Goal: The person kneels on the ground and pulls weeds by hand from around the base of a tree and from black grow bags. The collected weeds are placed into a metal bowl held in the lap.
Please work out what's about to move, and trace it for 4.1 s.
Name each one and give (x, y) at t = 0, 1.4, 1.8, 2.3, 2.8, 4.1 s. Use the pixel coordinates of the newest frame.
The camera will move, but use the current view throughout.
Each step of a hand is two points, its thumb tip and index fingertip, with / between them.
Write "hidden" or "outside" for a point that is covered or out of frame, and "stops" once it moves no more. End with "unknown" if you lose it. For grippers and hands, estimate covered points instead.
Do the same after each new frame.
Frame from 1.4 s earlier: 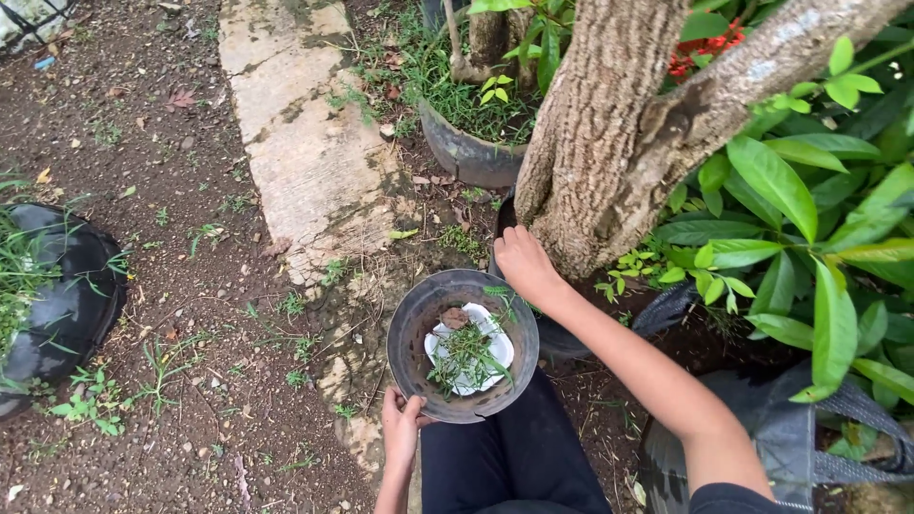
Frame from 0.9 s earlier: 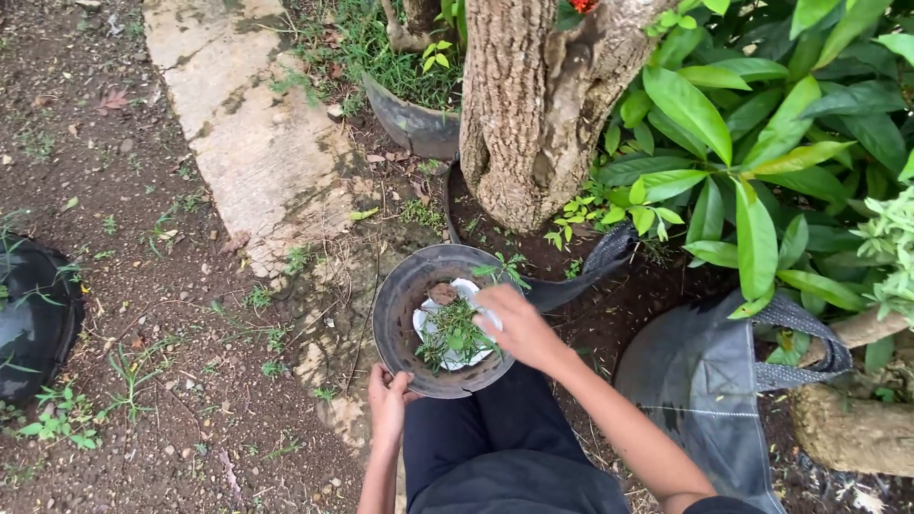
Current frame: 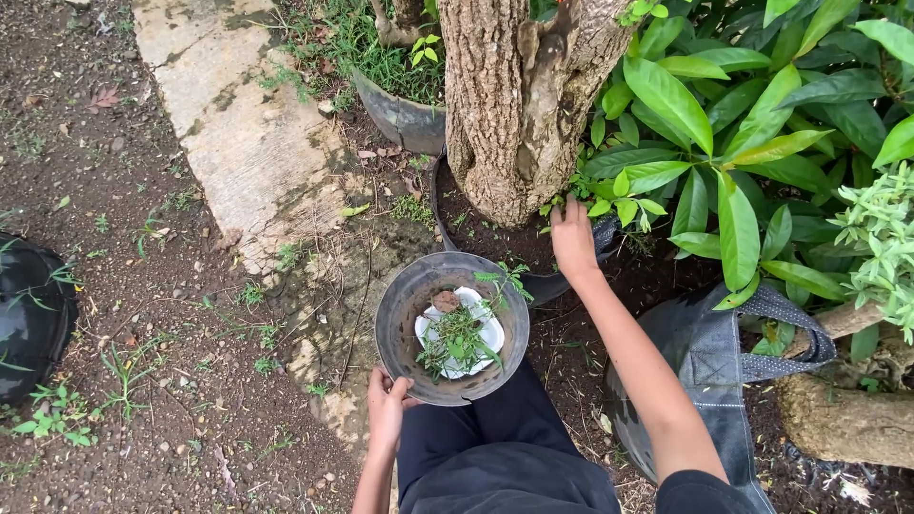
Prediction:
right hand: (560, 224)/(562, 205) (515, 252)/(513, 240) (584, 256)/(589, 243) (574, 241)/(581, 239) (567, 233)/(581, 218) (589, 229)/(582, 230)

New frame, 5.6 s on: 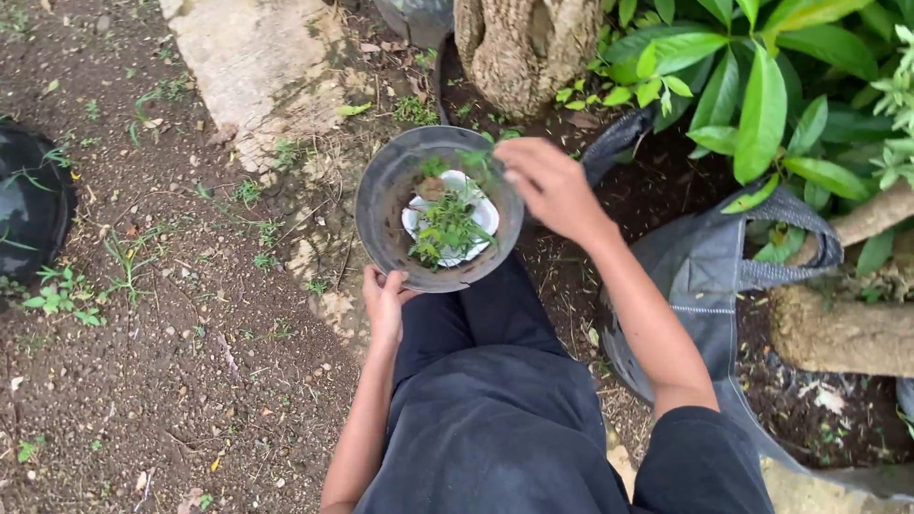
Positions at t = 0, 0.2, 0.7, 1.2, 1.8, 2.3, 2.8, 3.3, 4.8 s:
round gray pot: (438, 208) (431, 208) (385, 198) (352, 204) (496, 235) (507, 239) (511, 235) (506, 231) (366, 225)
left hand: (403, 272)/(391, 268) (399, 271)/(387, 266) (371, 264)/(349, 247) (329, 253)/(318, 239) (458, 256)/(453, 246) (467, 258)/(462, 252) (472, 249)/(464, 251) (467, 250)/(460, 252) (397, 274)/(376, 270)
right hand: (516, 172)/(499, 157) (605, 187)/(599, 172) (592, 241)/(588, 232) (592, 228)/(601, 242) (595, 233)/(596, 244) (614, 213)/(604, 221) (534, 239)/(527, 240) (541, 208)/(538, 198) (462, 198)/(465, 194)

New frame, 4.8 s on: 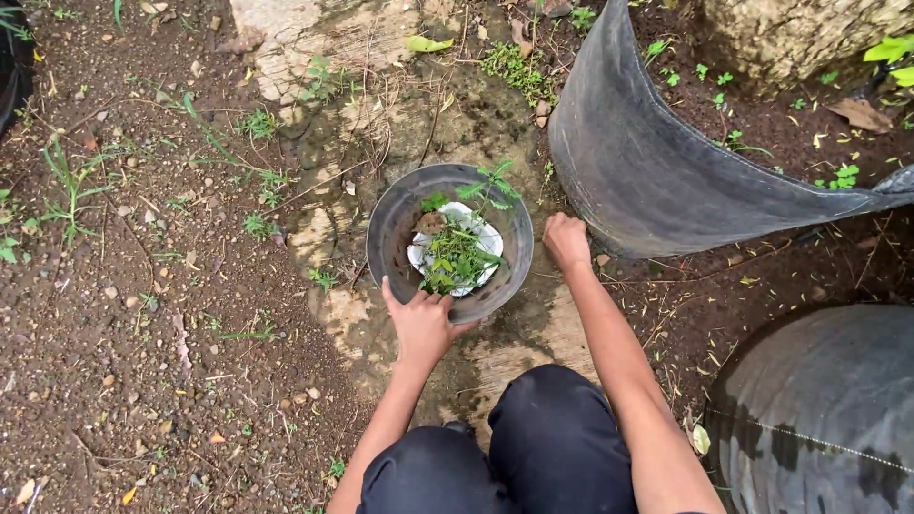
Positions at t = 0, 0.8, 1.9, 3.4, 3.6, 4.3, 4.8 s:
round gray pot: (450, 243) (450, 232) (457, 259) (109, 438) (75, 462) (122, 417) (118, 410)
left hand: (474, 321)/(448, 306) (479, 314)/(450, 302) (448, 308)/(406, 290) (133, 497)/outside (181, 449)/(102, 471) (215, 420)/(223, 422) (209, 425)/(221, 427)
right hand: (557, 224)/(561, 219) (612, 252)/(601, 257) (479, 250)/(473, 222) (317, 377)/(293, 382) (311, 367)/(297, 368) (225, 349)/(227, 352) (226, 304)/(208, 301)

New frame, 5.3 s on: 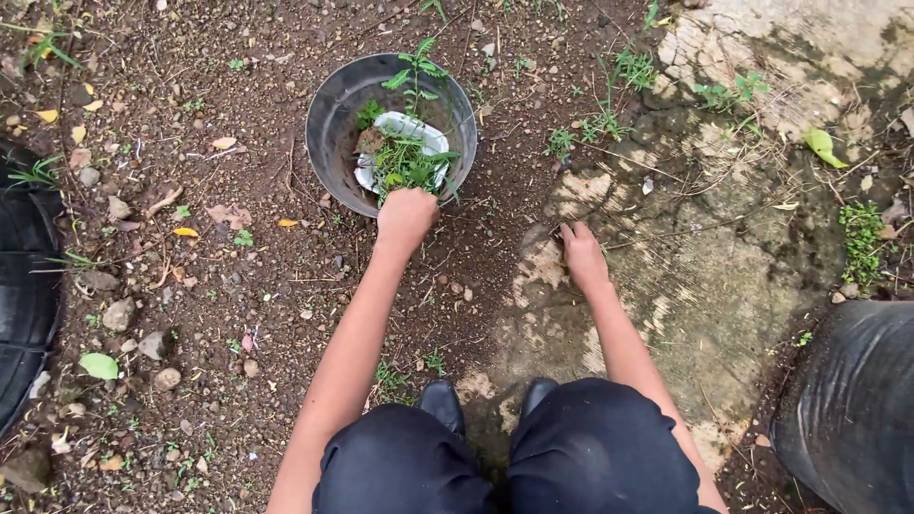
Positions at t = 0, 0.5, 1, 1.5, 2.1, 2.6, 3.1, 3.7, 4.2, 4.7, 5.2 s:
round gray pot: (391, 134) (389, 137) (398, 146) (454, 160) (452, 163) (461, 161) (444, 159) (437, 160) (442, 159) (445, 156) (447, 151)
small green weed tuft: (562, 208) (554, 181) (544, 145) hidden hidden hidden hidden hidden hidden hidden hidden
small green weed tuft: (560, 143) (560, 143) (560, 143) (560, 143) (560, 143) (560, 143) (592, 141) (630, 139) (410, 144) hidden hidden
left hand: (421, 205)/(423, 215) (418, 206)/(418, 213) (436, 217)/(438, 226) (472, 232)/(475, 240) (474, 231)/(476, 240) (485, 228)/(484, 235) (467, 226)/(466, 231) (468, 231)/(462, 231) (469, 227)/(465, 230) stops
right hand: (564, 238)/(564, 231) (626, 208)/(626, 200) (560, 162)/(559, 138) (571, 238)/(582, 240) (578, 167)/(567, 168) (574, 185)/(564, 176) (551, 147)/(553, 136) (611, 149)/(614, 151) (580, 96)/(575, 82) (599, 129)/(599, 129) (494, 113)/(485, 112)

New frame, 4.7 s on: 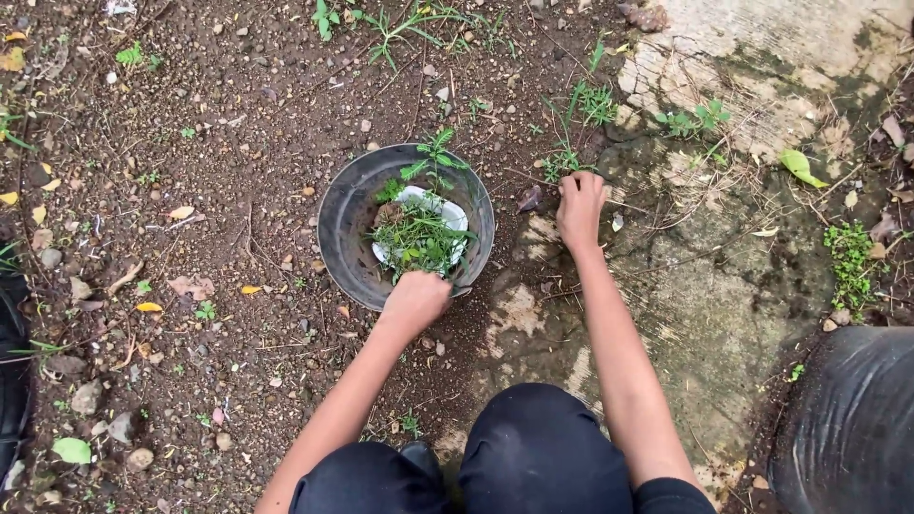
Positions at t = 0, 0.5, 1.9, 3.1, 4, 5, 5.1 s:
round gray pot: (406, 227) (407, 224) (414, 231) (404, 225) (450, 89) (421, 106) (420, 102)
long-stemmed grass weed: (563, 160) (563, 160) (597, 207) hidden hidden hidden hidden
left hand: (440, 295)/(436, 298) (440, 292)/(438, 297) (443, 292)/(440, 296) (437, 293)/(435, 296) (479, 157)/(474, 160) (447, 182)/(442, 187) (447, 181)/(442, 185)
right hand: (564, 185)/(564, 185) (441, 207)/(432, 204) (569, 194)/(572, 196) (588, 240)/(578, 225) (598, 192)/(600, 182) (572, 94)/(579, 92) (576, 95)/(581, 98)

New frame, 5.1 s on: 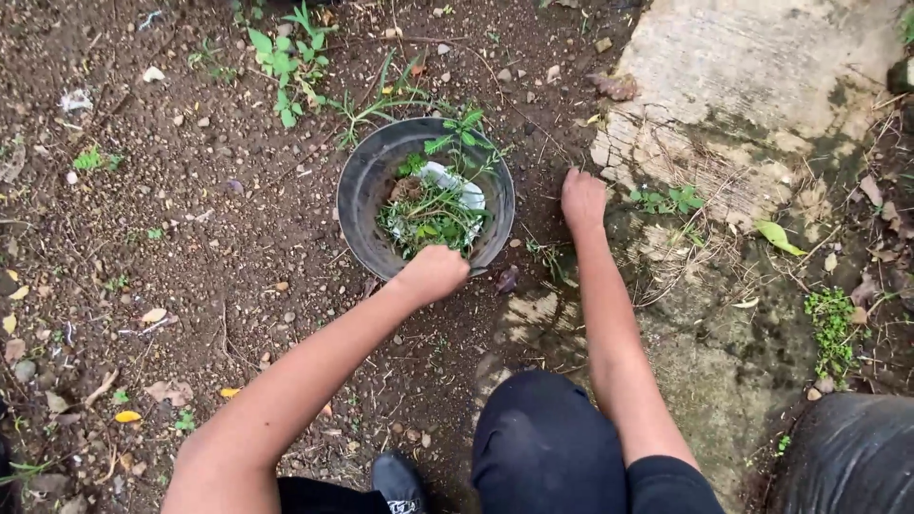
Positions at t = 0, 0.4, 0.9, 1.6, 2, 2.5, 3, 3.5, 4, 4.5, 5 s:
round gray pot: (426, 198) (424, 192) (424, 190) (431, 188) (430, 186) (431, 174) (519, 149) (532, 137) (538, 142) (531, 146) (532, 148)
bushy green weed tuft: (578, 171) (604, 215) (529, 178) hidden hidden hidden hidden hidden hidden hidden hidden
leafy green weed: (665, 200) (665, 200) (665, 200) (665, 200) (665, 200) (665, 200) (665, 200) (638, 221) (629, 206) hidden hidden
left hand: (456, 273)/(451, 276) (457, 270)/(451, 271) (457, 264)/(451, 266) (463, 264)/(458, 264) (461, 261)/(457, 260) (465, 254)/(465, 258) (522, 234)/(521, 240) (524, 223)/(522, 228) (526, 223)/(524, 228) (523, 231)/(518, 233) (529, 233)/(521, 235)
right hand: (572, 176)/(577, 178) (611, 206)/(604, 212) (523, 200)/(516, 182) (547, 255)/(554, 258) (581, 215)/(575, 229) (556, 189)/(555, 183) (627, 204)/(638, 190) (625, 229)/(623, 230) (648, 151)/(635, 144) (669, 193)/(699, 190) (652, 211)/(669, 190)

